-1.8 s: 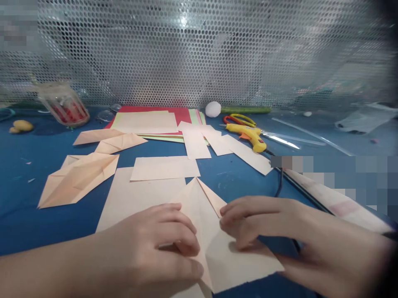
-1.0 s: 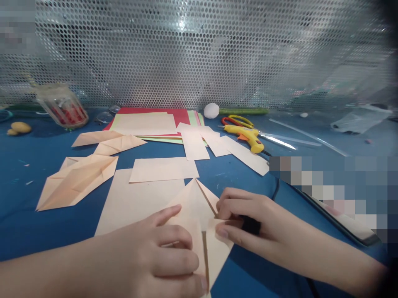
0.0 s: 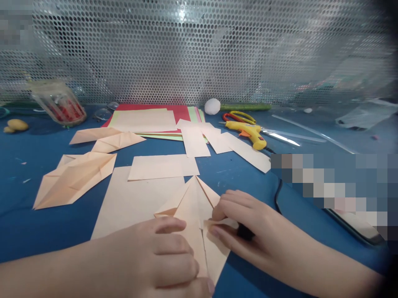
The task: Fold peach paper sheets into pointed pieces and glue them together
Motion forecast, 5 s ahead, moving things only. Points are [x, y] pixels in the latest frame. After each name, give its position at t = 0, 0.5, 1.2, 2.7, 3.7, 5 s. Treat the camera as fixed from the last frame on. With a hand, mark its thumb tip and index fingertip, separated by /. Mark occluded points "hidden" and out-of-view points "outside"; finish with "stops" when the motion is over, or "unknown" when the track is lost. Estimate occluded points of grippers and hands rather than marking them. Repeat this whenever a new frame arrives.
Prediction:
left hand: [182, 288]/[209, 294] [182, 297]/outside outside outside outside/[215, 294] outside/[214, 274]
right hand: [212, 222]/[222, 239] [210, 218]/[218, 233] [211, 219]/[213, 230] [211, 218]/[213, 230] [215, 229]/[206, 224] [231, 216]/[241, 226]

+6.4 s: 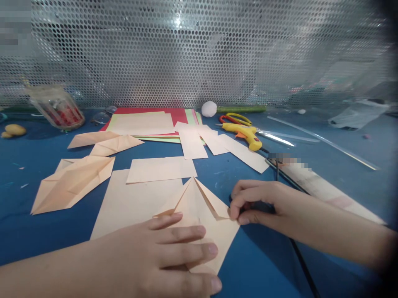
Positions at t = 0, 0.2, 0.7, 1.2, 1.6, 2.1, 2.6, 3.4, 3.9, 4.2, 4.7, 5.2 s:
left hand: outside/[216, 290] outside/[215, 286] outside/[217, 286] outside/[216, 285] outside/[218, 285] outside/[216, 294] outside/[218, 293] [176, 277]/[192, 254] [180, 267]/[201, 258] [181, 260]/[198, 257] [174, 241]/[185, 237] [178, 254]/[194, 249]
right hand: [233, 214]/[235, 227] [235, 210]/[237, 227] [229, 214]/[234, 224] [227, 219]/[234, 224] [215, 238]/[233, 225] [212, 258]/[226, 227] [237, 210]/[230, 225] [214, 274]/[199, 216] [211, 275]/[190, 230] [220, 264]/[195, 225] [236, 254]/[230, 272] [217, 241]/[220, 248]

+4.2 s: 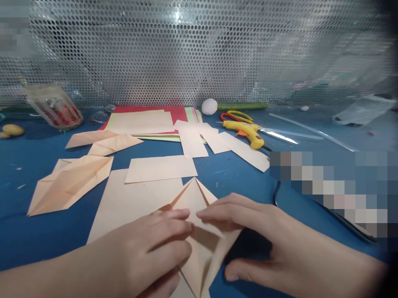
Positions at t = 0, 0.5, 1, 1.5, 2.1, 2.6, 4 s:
partly folded peach paper sheet: [198, 233] [196, 229] stops
left hand: [180, 264]/[198, 261] [173, 244]/[185, 239] [177, 259]/[194, 252] [174, 272]/[198, 285] [168, 275]/[199, 277] [180, 278]/[203, 282] [186, 281]/[211, 272]
right hand: [221, 267]/[195, 227] [238, 257]/[232, 276] [218, 243]/[221, 252] [218, 233]/[220, 253] [218, 234]/[214, 256] [225, 236]/[230, 241] [229, 228]/[226, 237]

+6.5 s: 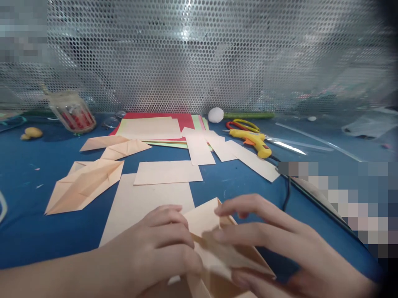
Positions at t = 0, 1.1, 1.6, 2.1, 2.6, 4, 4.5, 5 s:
partly folded peach paper sheet: [215, 252] [213, 263] [199, 253] [194, 276] [199, 296] [199, 292] [198, 281] [199, 268]
left hand: [186, 274]/[200, 289] [178, 261]/[203, 239] [195, 282]/[198, 231] [165, 267]/[182, 253] outside/[181, 265] outside/[183, 265] [178, 271]/[191, 254] [174, 253]/[184, 252]
right hand: [230, 259]/[207, 234] [231, 215]/[247, 247] [216, 258]/[208, 207] [222, 234]/[200, 218] [225, 230]/[202, 230] [232, 251]/[198, 240] [232, 251]/[197, 237] [226, 253]/[196, 237]

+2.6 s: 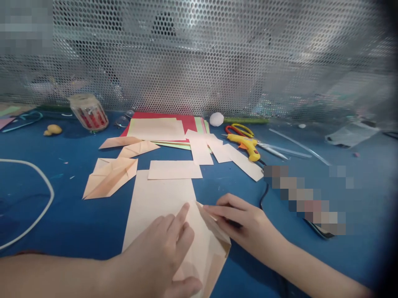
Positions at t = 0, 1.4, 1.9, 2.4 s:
partly folded peach paper sheet: [199, 250] [199, 248] [199, 242] [199, 235]
left hand: [192, 277]/[186, 235] [201, 273]/[188, 235] [184, 238]/[193, 227] [182, 226]/[189, 226]
right hand: [218, 211]/[202, 211] [222, 224]/[199, 219] [222, 224]/[198, 217] [218, 226]/[198, 217]

